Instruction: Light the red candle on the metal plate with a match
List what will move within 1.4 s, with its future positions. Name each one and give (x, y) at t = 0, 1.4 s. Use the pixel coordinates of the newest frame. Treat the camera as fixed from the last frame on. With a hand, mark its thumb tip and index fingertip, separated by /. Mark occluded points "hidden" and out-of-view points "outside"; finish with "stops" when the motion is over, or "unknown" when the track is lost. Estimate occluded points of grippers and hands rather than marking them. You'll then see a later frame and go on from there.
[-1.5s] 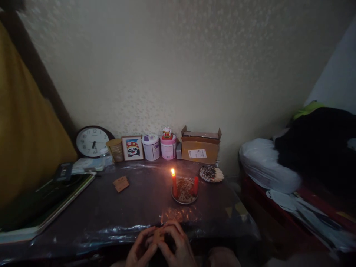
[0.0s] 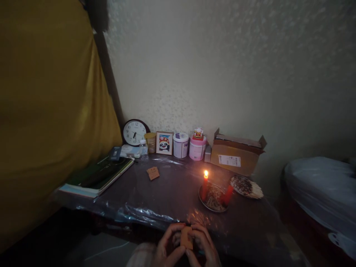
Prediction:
left hand: (184, 248)/(185, 229) (180, 239)/(186, 227)

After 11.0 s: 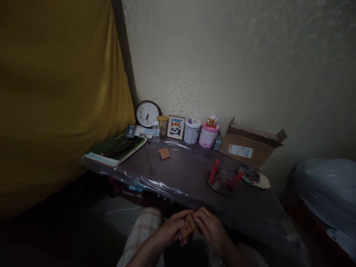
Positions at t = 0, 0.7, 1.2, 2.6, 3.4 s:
small brown matchbox: (188, 225) (191, 227) (191, 227) (193, 220) (193, 221)
left hand: (189, 223)/(195, 212) (183, 238)/(196, 214) (186, 238)/(196, 216) (192, 234)/(194, 210) (193, 234)/(195, 208)
right hand: (196, 216)/(195, 226) (199, 217)/(198, 226) (200, 216)/(197, 224) (207, 214)/(202, 213) (209, 207)/(206, 209)

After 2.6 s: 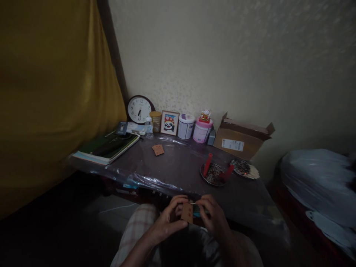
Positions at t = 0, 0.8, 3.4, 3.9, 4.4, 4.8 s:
right hand: (201, 206)/(196, 206) (202, 199)/(200, 201) (197, 218)/(194, 215) stops

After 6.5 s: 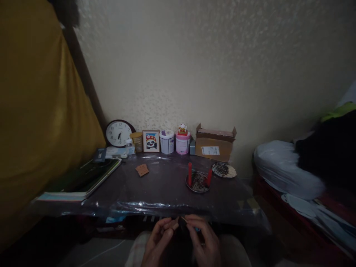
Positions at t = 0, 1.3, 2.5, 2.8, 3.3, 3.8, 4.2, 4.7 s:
small brown matchbox: (176, 225) (174, 222) (174, 223) (171, 222) (174, 222) (173, 225) (170, 223) (162, 230)
wooden matchstick: (186, 220) (183, 217) (190, 224) (192, 207) (184, 216) (190, 215) (196, 205) (199, 201)
left hand: (170, 228)/(171, 221) (172, 225)/(171, 219) (171, 225)/(170, 218) (168, 225)/(168, 217) (171, 225)/(170, 218) (170, 226)/(169, 217) (167, 227)/(167, 218) (155, 234)/(158, 225)
right hand: (189, 226)/(186, 225) (190, 221)/(188, 222) (193, 226)/(187, 224) (198, 208)/(195, 208) (191, 220)/(188, 222) (193, 217)/(189, 217) (202, 206)/(200, 207) (204, 202)/(203, 202)

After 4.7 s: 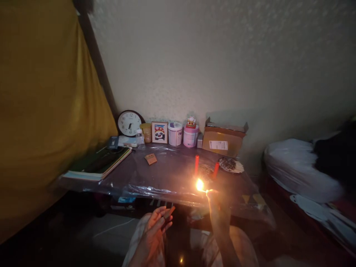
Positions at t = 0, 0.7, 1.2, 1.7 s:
small brown matchbox: (169, 213) (168, 216) (167, 203) (171, 176)
wooden matchstick: (205, 191) (205, 185) (205, 179) (206, 169)
left hand: (162, 215)/(165, 208) (162, 220)/(165, 213) (161, 206)/(165, 199) (169, 177)/(171, 173)
right hand: (210, 192)/(208, 193) (211, 188)/(209, 190) (212, 180)/(209, 183) (213, 170)/(210, 173)

